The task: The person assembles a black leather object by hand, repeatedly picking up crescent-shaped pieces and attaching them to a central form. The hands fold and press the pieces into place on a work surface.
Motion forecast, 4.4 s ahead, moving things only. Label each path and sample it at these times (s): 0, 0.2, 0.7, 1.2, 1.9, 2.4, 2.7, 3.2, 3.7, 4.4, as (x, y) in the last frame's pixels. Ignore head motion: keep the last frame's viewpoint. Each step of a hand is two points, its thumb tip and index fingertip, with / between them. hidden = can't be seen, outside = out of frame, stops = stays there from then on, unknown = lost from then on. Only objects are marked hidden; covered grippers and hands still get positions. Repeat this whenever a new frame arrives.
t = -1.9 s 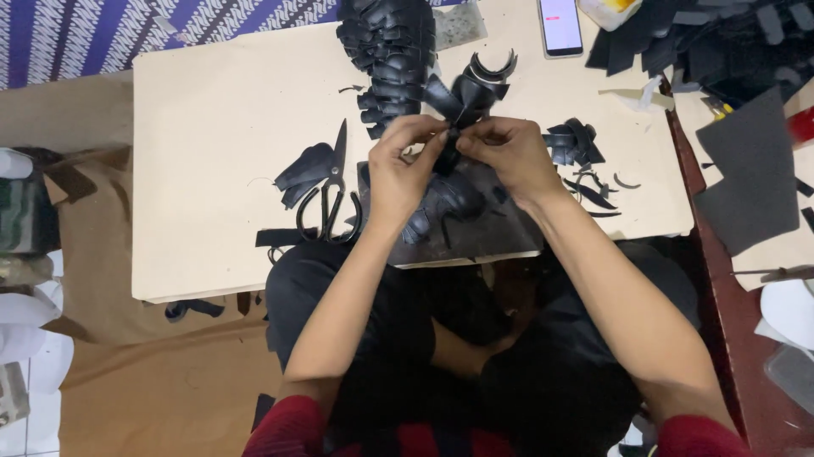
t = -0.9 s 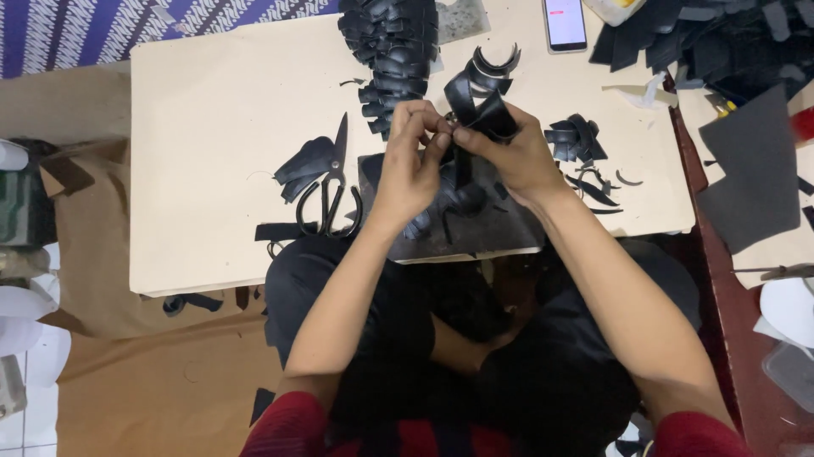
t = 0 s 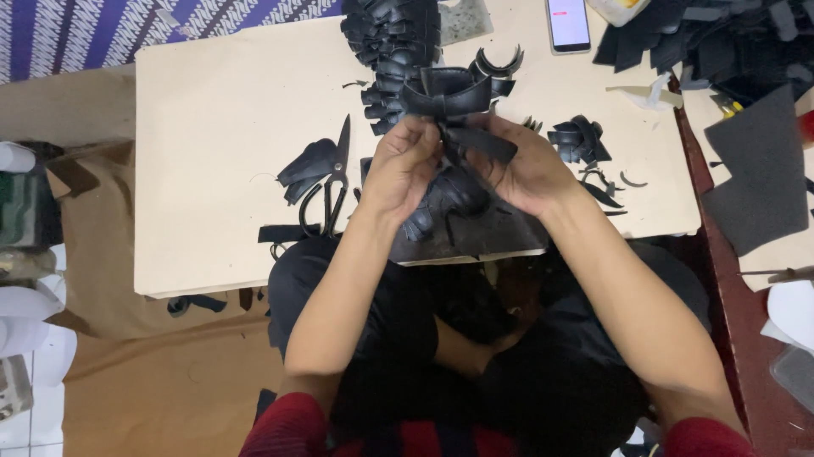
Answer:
black woven leather upper: (446, 104) (451, 100) (457, 95) (453, 98) (451, 100) (453, 102) (440, 101) (477, 108) (529, 112) (533, 92)
black leather strap: (481, 141) (482, 130) (480, 121) (475, 122) (458, 123) (457, 124) (451, 124) (485, 127) (536, 133) (537, 109)
left hand: (443, 131)/(437, 131) (443, 124)/(439, 123) (437, 116)/(431, 109) (451, 122)/(446, 118) (425, 111)/(427, 125) (447, 124)/(442, 128) (439, 121)/(430, 133) (472, 130)/(442, 163) (519, 141)/(479, 141) (545, 114)/(540, 108)
right hand: (484, 126)/(473, 122) (475, 133)/(472, 124) (476, 126)/(477, 120) (471, 129)/(470, 115) (463, 123)/(463, 116) (465, 121)/(465, 107) (475, 125)/(472, 117) (487, 126)/(497, 139) (543, 135)/(578, 152) (598, 98)/(610, 108)

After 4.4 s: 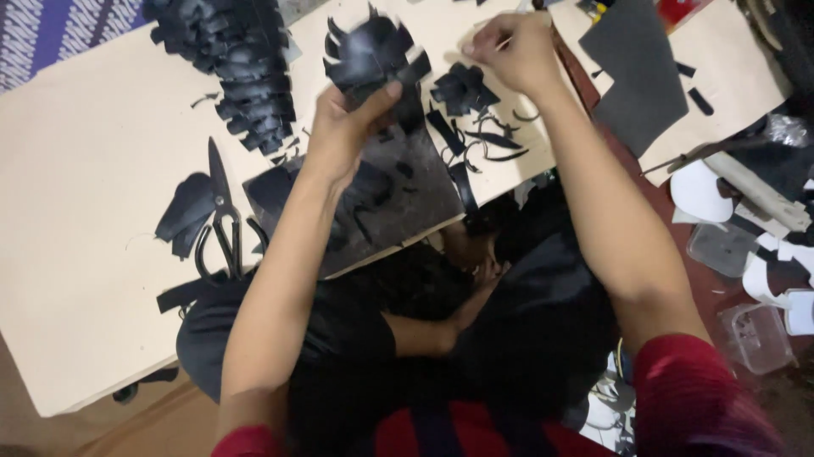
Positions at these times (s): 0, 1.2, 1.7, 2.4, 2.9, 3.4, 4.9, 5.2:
black woven leather upper: (378, 66) (366, 71) (357, 76) (355, 69) (355, 65) (350, 66) (343, 58) (342, 58)
black leather strap: (389, 84) (380, 87) (374, 89) (371, 84) (373, 81) (368, 78) (361, 73) (359, 73)
short black leather strap: hidden (440, 85) (419, 105) (423, 90) (426, 99) (424, 104) (407, 88) (403, 90)
left hand: (398, 87)/(394, 81) (391, 106)/(384, 93) (392, 95)/(392, 97) (388, 102)/(382, 96) (391, 101)/(379, 87) (382, 103)/(371, 92) (371, 102)/(373, 89) (372, 105)/(373, 90)
right hand: (463, 43)/(478, 50) (396, 98)/(407, 95) (392, 105)/(407, 97) (390, 103)/(400, 105) (408, 89)/(409, 68) (401, 93)/(393, 84) (415, 105)/(410, 66) (414, 110)/(402, 72)

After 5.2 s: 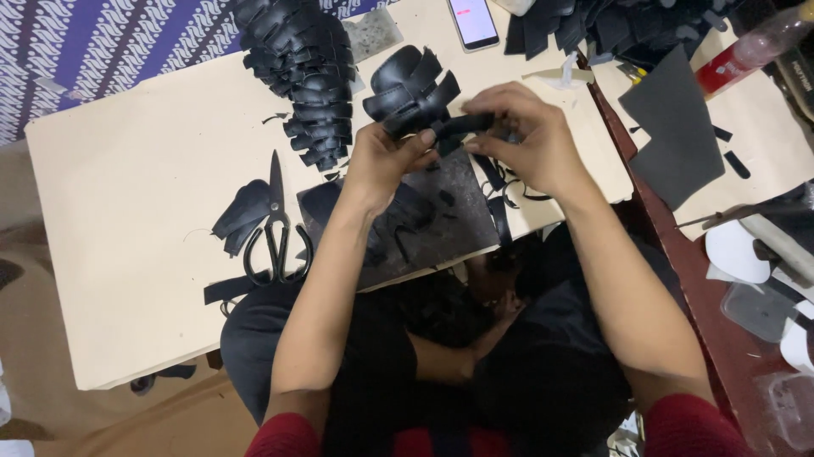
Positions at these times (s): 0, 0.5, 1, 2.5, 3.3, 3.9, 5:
black woven leather upper: (412, 94) (418, 99) (414, 103) (425, 90) (429, 80) (411, 84) (402, 110)
black leather strap: (424, 108) (429, 114) (421, 122) (428, 108) (431, 96) (415, 103) (408, 128)
short black leather strap: (463, 126) (466, 137) (462, 144) (458, 133) (450, 121) (430, 126) (411, 145)
left hand: (431, 136)/(432, 123) (436, 130)/(435, 127) (428, 140)/(428, 144) (420, 136)/(420, 125) (412, 121)/(418, 116) (417, 123)/(411, 120) (427, 156)/(411, 134)
right hand: (470, 144)/(465, 110) (445, 135)/(445, 127) (435, 139)/(441, 132) (437, 134)/(444, 125) (445, 126)/(447, 124) (442, 134)/(442, 127) (430, 143)/(440, 134)

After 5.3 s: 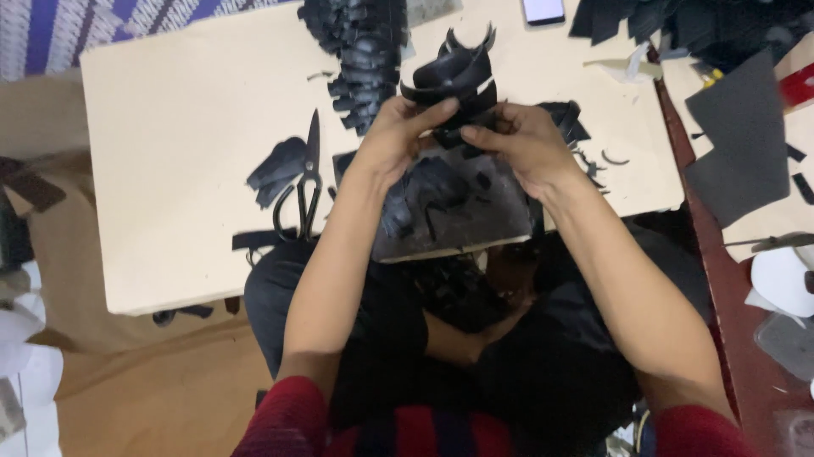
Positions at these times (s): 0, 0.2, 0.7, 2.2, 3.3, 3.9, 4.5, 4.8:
black woven leather upper: (452, 86) (448, 84) (395, 83) hidden hidden hidden hidden hidden
tapered black leather panel: hidden hidden hidden (373, 123) (379, 80) (428, 79) (450, 93) (460, 109)
wide curved black leather strap: hidden hidden hidden (451, 65) (449, 56) (508, 52) (503, 106) (510, 110)
left hand: (461, 106)/(458, 95) (452, 98)/(454, 93) (385, 84)/(342, 42) (363, 112)/(354, 101) (365, 63)/(366, 78) (412, 72)/(420, 71) (463, 97)/(456, 83) (454, 110)/(450, 95)
right hand: (455, 130)/(467, 119) (461, 118)/(467, 109) (406, 111)/(408, 105) (375, 125)/(375, 111) (452, 59)/(463, 57) (504, 53)/(517, 13) (465, 103)/(471, 92) (468, 115)/(473, 108)

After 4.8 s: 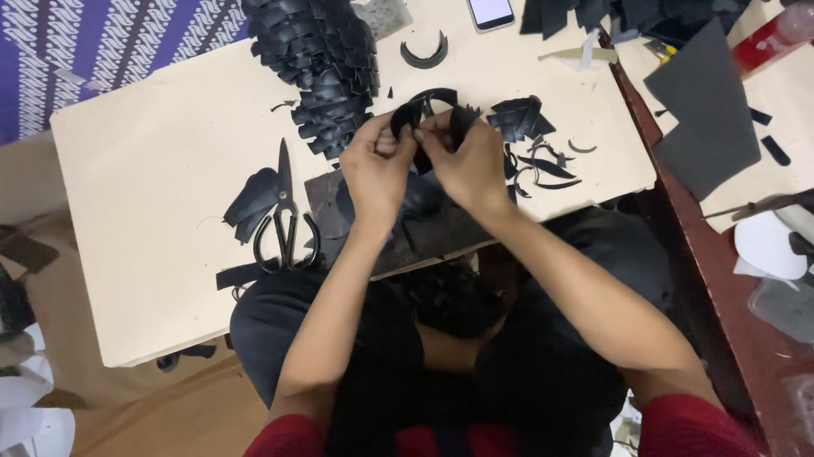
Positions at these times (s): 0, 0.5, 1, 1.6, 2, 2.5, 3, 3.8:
wide curved black leather strap: (460, 124) (459, 139) (480, 130) (463, 134) (490, 115) (452, 125) (448, 135) (455, 143)
left hand: (407, 132)/(400, 118) (413, 135)/(406, 126) (428, 141)/(426, 129) (411, 129)/(413, 131) (389, 120)/(390, 101) (405, 127)/(405, 119) (409, 141)/(408, 115) (407, 129)/(408, 111)
right hand: (420, 135)/(423, 128) (423, 150)/(423, 132) (423, 138)/(431, 130) (421, 140)/(432, 137) (472, 117)/(474, 107) (440, 136)/(442, 104) (430, 132)/(431, 113) (428, 133)/(424, 127)

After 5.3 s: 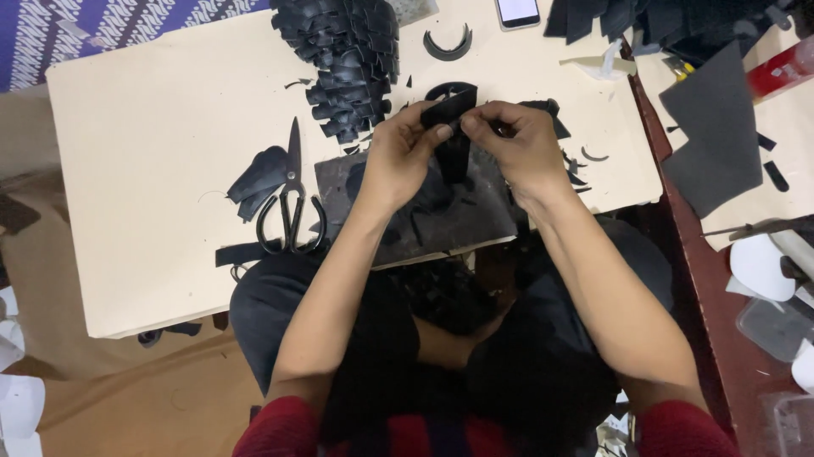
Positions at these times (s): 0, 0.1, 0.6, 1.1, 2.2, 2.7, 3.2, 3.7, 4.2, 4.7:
wide curved black leather strap: (500, 129) (498, 129) (485, 130) (490, 131) (499, 127) (484, 124) (486, 149) (496, 158) (498, 149) (496, 130)
left hand: (451, 126)/(456, 100) (446, 125)/(453, 101) (440, 122)/(441, 110) (444, 119)/(446, 110) (441, 123)/(443, 122) (448, 124)/(444, 124) (439, 124)/(441, 124) (449, 133)/(449, 126) (447, 119)/(433, 107) (445, 123)/(444, 114)
right hand: (457, 116)/(464, 115) (452, 122)/(460, 116) (445, 126)/(448, 118) (455, 122)/(458, 119) (464, 113)/(471, 109) (448, 121)/(460, 111) (466, 127)/(465, 126) (466, 132)/(469, 125) (463, 121)/(474, 111) (456, 123)/(468, 115)

